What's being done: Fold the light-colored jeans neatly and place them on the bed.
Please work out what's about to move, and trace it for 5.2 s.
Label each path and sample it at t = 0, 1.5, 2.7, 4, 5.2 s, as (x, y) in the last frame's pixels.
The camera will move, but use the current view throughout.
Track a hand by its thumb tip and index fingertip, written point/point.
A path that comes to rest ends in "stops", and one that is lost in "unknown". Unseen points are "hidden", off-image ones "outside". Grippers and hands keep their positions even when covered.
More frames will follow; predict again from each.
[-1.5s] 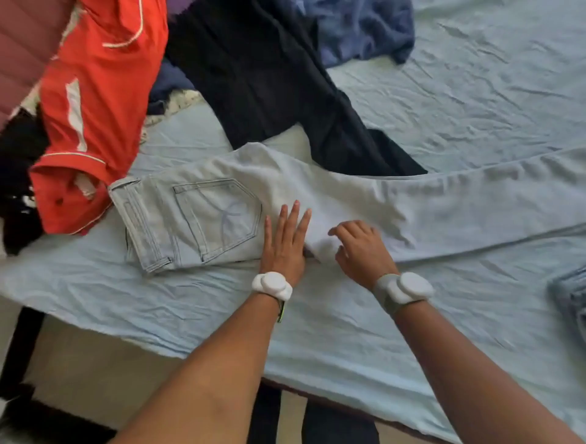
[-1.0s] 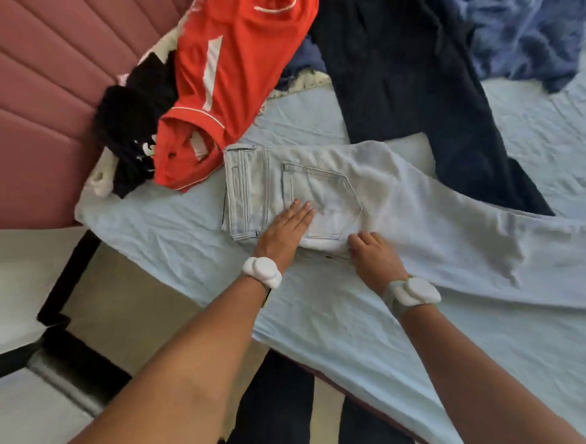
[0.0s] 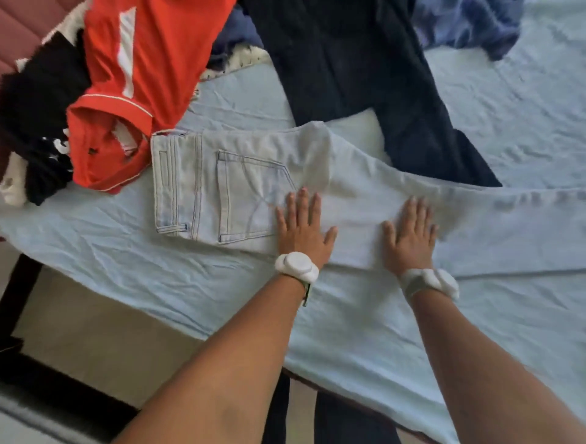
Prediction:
light-colored jeans with brown patch: (366, 206) (422, 218) (296, 191) (358, 239) (402, 158)
left hand: (332, 230)/(318, 195) (554, 217)/(552, 217) (244, 217)/(233, 173) (358, 194)/(372, 219) (391, 239)/(414, 207)
right hand: (390, 221)/(414, 201) outside/(567, 227) (251, 222)/(260, 186) (387, 225)/(383, 213) (475, 228)/(423, 197)

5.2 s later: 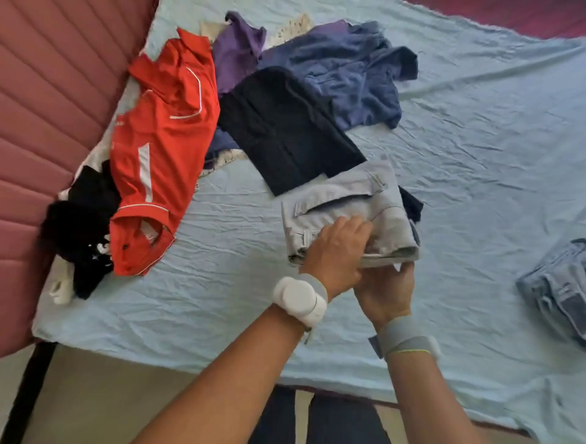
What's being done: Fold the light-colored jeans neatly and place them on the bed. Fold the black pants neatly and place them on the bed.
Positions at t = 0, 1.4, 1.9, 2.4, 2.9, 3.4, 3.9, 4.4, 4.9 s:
light-colored jeans with brown patch: (353, 209) (424, 263) outside (504, 240) stops
folded blue jeans with black patch: (559, 291) (559, 291) (559, 291) (544, 297) (556, 291) (529, 203) stops
left hand: (358, 259)/(365, 238) (405, 231)/(393, 222) outside (566, 274)/(547, 263) outside/(582, 275) (585, 213)/(536, 182) (502, 219)/(477, 211) (304, 199)/(299, 198) (257, 183)/(254, 183)
right hand: (401, 242)/(370, 230) (485, 280)/(477, 270) outside outside outside outside (534, 235)/(539, 226) (336, 202)/(334, 194) (292, 198)/(289, 200)

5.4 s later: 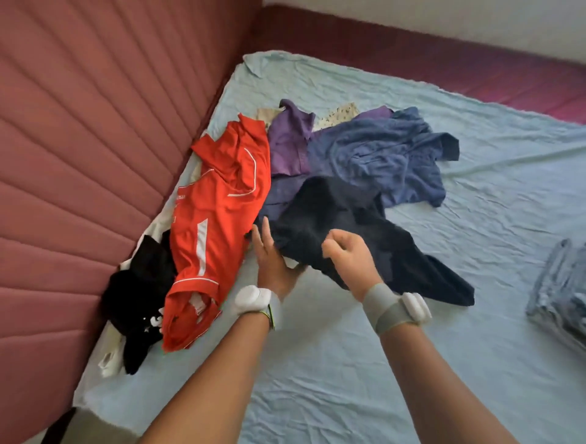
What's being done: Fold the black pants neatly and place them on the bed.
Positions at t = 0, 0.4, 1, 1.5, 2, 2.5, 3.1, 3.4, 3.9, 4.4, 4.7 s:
black pants: (357, 229) (346, 252) (495, 305) (463, 217) (374, 293) (366, 256) (454, 221) (458, 296) (572, 295) (442, 374) (433, 312)
left hand: (307, 267)/(269, 226) (336, 272)/(344, 250) unknown
right hand: (321, 247)/(329, 257) (375, 313)/(391, 271) unknown

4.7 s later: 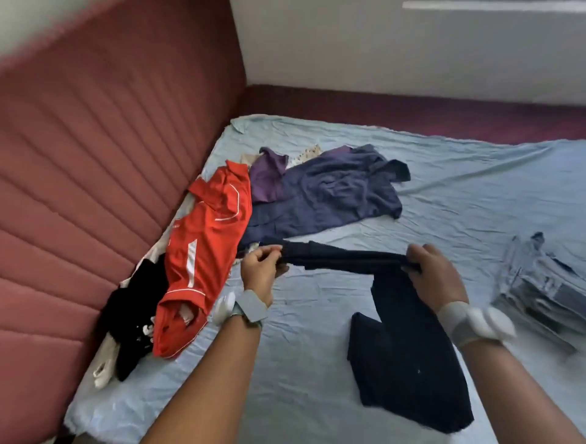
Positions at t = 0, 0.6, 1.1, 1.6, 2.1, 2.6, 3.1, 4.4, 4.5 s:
black pants: (398, 302) (338, 299) (339, 302) (378, 298) (368, 314) (428, 323) (404, 334) (433, 347) (419, 346)
left hand: (276, 256)/(280, 251) (284, 318)/(276, 302) (388, 337)/(379, 307) (390, 309)/(398, 295) (475, 346)/(452, 315) (503, 316)/(506, 300) (509, 352)/(483, 357) (553, 382)/(556, 370) (544, 417)/(539, 414)
right hand: (406, 268)/(411, 264) (342, 334)/(338, 324) (391, 350)/(437, 356) (478, 336)/(472, 304) (495, 362)/(498, 369) (577, 360)/(580, 362) (565, 405)/(563, 404) outside outside

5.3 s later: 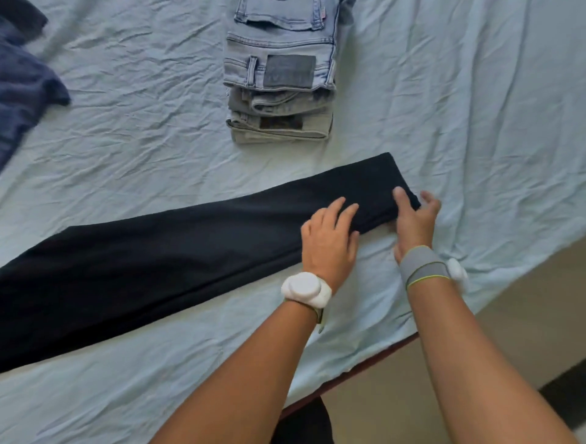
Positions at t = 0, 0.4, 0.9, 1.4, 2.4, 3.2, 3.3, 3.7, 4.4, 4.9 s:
black pants: (197, 256) (199, 258) (197, 261) (202, 259) outside (11, 313) (4, 320) outside (48, 326) outside
left hand: (356, 236)/(354, 208) (298, 256)/(294, 207) (281, 273)/(305, 231) (337, 230)/(325, 196) outside (60, 320)/(28, 296) (61, 316)/(25, 294) (103, 299)/(95, 278) (74, 325)/(54, 318) outside
right hand: (399, 187)/(409, 190) (360, 235)/(345, 219) (367, 217)/(361, 218) (374, 195)/(405, 167) outside (114, 283)/(128, 249) (115, 281)/(138, 244) (21, 269)/(8, 264) (89, 308)/(92, 275) outside/(26, 300)

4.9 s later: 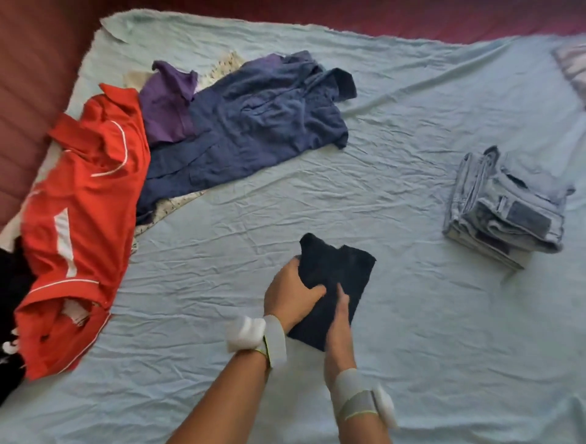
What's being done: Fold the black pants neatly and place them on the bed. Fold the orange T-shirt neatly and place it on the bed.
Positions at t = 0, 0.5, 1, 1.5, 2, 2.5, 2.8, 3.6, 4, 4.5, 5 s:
black pants: (331, 284) (305, 279) (310, 281) (385, 259) outside (553, 191) (522, 196) stops
orange T-shirt: (82, 224) (82, 224) (82, 224) (82, 224) (82, 224) (82, 224) (82, 224) (49, 201) (33, 196) outside outside
left hand: (324, 285)/(315, 262) (272, 334)/(297, 310) (288, 299)/(264, 299) (389, 242)/(356, 249) (572, 170)/(543, 162) (496, 204)/(474, 201) (425, 221)/(418, 217) (26, 313)/(41, 303) outside outside unknown
right hand: (343, 290)/(334, 276) (328, 309)/(307, 311) (304, 301)/(322, 304) (431, 263)/(418, 276) outside (541, 226)/(554, 220) (448, 232)/(445, 221) (68, 321)/(69, 318) (21, 288)/(4, 306) outside outside

